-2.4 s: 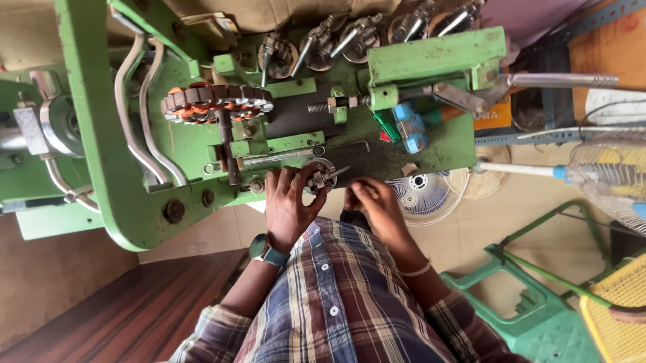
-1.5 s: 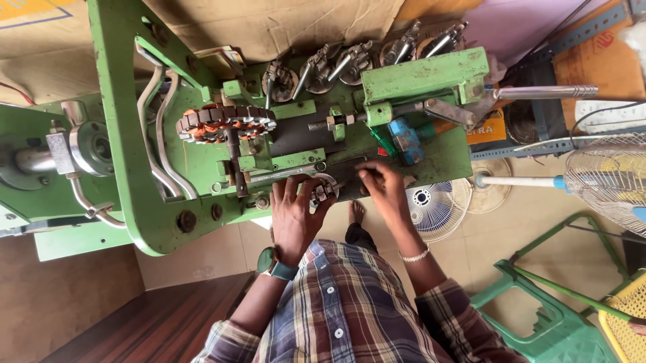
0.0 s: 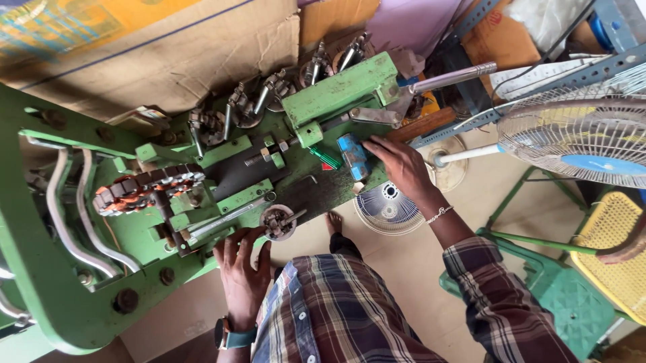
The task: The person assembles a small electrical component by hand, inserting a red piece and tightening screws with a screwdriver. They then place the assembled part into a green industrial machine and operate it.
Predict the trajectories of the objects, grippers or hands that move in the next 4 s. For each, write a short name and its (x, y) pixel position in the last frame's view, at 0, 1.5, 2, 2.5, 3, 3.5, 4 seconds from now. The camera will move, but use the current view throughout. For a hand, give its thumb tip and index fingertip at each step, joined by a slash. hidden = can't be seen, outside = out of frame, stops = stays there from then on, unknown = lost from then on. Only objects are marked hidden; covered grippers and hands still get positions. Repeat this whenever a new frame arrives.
small red plastic piece: hidden (289, 250) (297, 259) (293, 261) (223, 275) (245, 267) (277, 264)
small metal insert: (358, 187) (358, 187) (358, 187) (358, 187) (357, 192) (345, 192) (300, 216)
left hand: (267, 243)/(262, 227) (293, 259)/(285, 247) (294, 266)/(288, 259) (294, 271)/(285, 254) (210, 283)/(225, 268) (233, 273)/(247, 259) (271, 271)/(272, 256)
right hand: (388, 157)/(366, 138) (304, 258)/(299, 245) (303, 260)/(303, 252) (303, 255)/(299, 243) (357, 200)/(352, 183) (344, 195)/(342, 192) (310, 222)/(307, 211)

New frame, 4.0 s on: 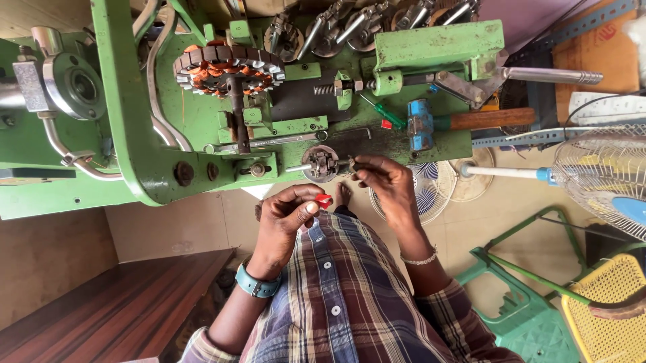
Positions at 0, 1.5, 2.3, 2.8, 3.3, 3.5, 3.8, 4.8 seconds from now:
small red plastic piece: (323, 201) hidden hidden (372, 151) (377, 161) (379, 164) (382, 170) (353, 171)
small metal insert: (351, 163) (383, 166) (353, 156) (439, 167) (408, 175) (404, 173) (393, 171) (354, 163)
left hand: (315, 205)/(318, 191) (370, 167)/(383, 153) (347, 161)/(328, 136) (347, 155)/(349, 141) (361, 156)/(367, 150) (385, 171)/(389, 164) (384, 177)/(384, 157) (346, 176)/(343, 158)
right hand: (360, 173)/(360, 161) (384, 163)/(379, 164) (352, 162)/(356, 161) (427, 165)/(431, 147) (406, 176)/(405, 168) (406, 173)/(405, 169) (389, 176)/(391, 170) (363, 172)/(373, 138)

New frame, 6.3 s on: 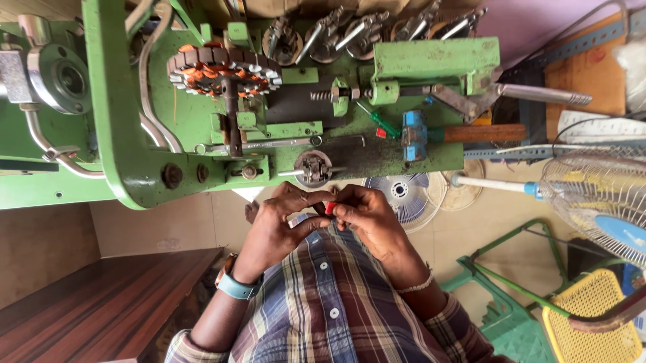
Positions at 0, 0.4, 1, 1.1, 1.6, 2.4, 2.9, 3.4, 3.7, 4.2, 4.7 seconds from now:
round metal fixture with rod handle: (313, 167) (313, 167) (321, 168) (321, 169) (314, 168) (318, 167) (306, 170) (300, 174) (298, 179) (301, 170) (308, 167)
small red plastic piece: (330, 208) (326, 218) (322, 187) (323, 187) (316, 211) hidden hidden hidden hidden hidden hidden
left hand: (331, 227)/(332, 193) (326, 229)/(330, 208) (289, 183)/(325, 167) (295, 180)/(324, 166) (319, 218)/(320, 202) (304, 200)/(306, 198) (302, 201)/(300, 194) (316, 218)/(321, 210) (316, 223)/(320, 215) (288, 199)/(290, 189) (305, 193)/(303, 189)
right hand: (339, 209)/(336, 205) (330, 221)/(328, 222) (324, 192)/(328, 186) (324, 190)/(329, 184) (329, 216)/(329, 211) (337, 173)/(336, 176) (363, 159)/(360, 158) (318, 158)/(321, 156) (314, 166)/(317, 161) (336, 187)/(331, 191) (327, 169)/(330, 170)

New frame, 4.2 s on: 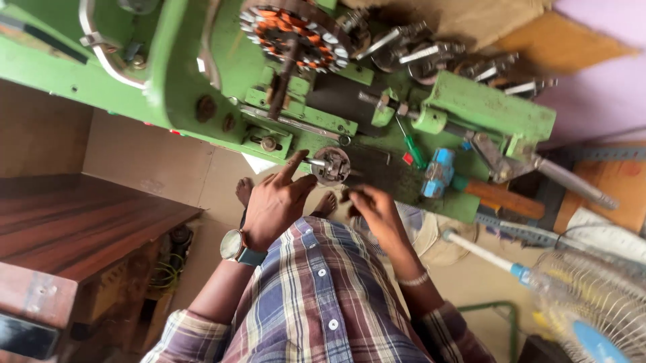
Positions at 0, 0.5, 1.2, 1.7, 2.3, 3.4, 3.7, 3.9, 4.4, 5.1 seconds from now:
round metal fixture with rod handle: (330, 165) (336, 166) (336, 169) (336, 166) (336, 166) (338, 165) (339, 165) (338, 163) (342, 172) (337, 171)
small red plastic piece: hidden hidden (311, 181) (311, 183) (325, 210) hidden hidden (344, 181) (391, 182) hidden
left hand: (306, 188)/(312, 180) (324, 189)/(324, 184) (306, 182)/(313, 177) (306, 184)/(309, 180) (319, 210)/(319, 210) (329, 172)/(350, 162) (327, 170)/(350, 163) (328, 169)/(349, 162) (330, 180)/(353, 176) (323, 176)/(349, 172)
right hand: (354, 195)/(346, 197) (351, 175)/(351, 177) (354, 177)/(353, 180) (361, 183)/(360, 180) (327, 218)/(329, 206) (341, 186)/(348, 182) (340, 184)/(349, 185) (342, 182)/(351, 184) (392, 188)/(400, 177) (347, 168)/(346, 163)

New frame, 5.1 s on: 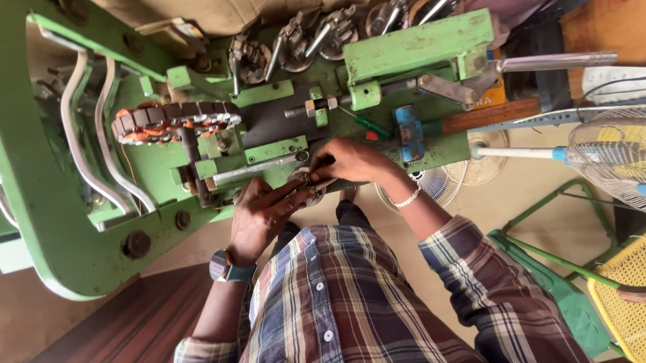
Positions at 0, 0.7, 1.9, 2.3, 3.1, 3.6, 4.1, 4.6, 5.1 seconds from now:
small red plastic piece: hidden hidden hidden (375, 190) (351, 184) (353, 178) (360, 171) (347, 200) (339, 203)
small metal insert: hidden hidden hidden hidden hidden hidden (345, 212) (320, 215) (323, 209)
left hand: (293, 203)/(310, 189) (302, 200)/(312, 188) (303, 205)/(310, 190) (298, 199)/(308, 182) (345, 220)/(344, 205) (346, 220)/(356, 201) (347, 215)/(334, 195) (322, 223)/(315, 215) (319, 215)/(310, 204)
right hand: (314, 178)/(312, 173) (322, 191)/(322, 189) (331, 178)/(328, 167) (382, 195)/(368, 167) (361, 187)/(350, 171) (366, 183)/(355, 168) (367, 181)/(362, 163) (355, 201)/(351, 188) (346, 210)/(344, 194)

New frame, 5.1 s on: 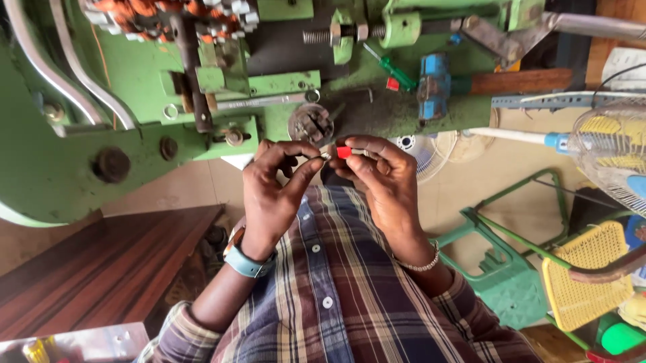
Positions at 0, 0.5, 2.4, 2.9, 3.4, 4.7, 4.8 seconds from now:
small red plastic piece: (344, 152) (344, 155) (346, 168) hidden hidden (341, 164) (338, 161)
left hand: (321, 163)/(312, 148) (329, 167)/(304, 124) (330, 175)/(305, 137) (340, 158)/(339, 133) (359, 155)/(366, 128) (342, 175)/(337, 156) (338, 170)/(331, 156)
right hand: (352, 161)/(351, 142) (358, 159)/(352, 144) (353, 176)/(357, 166) unknown

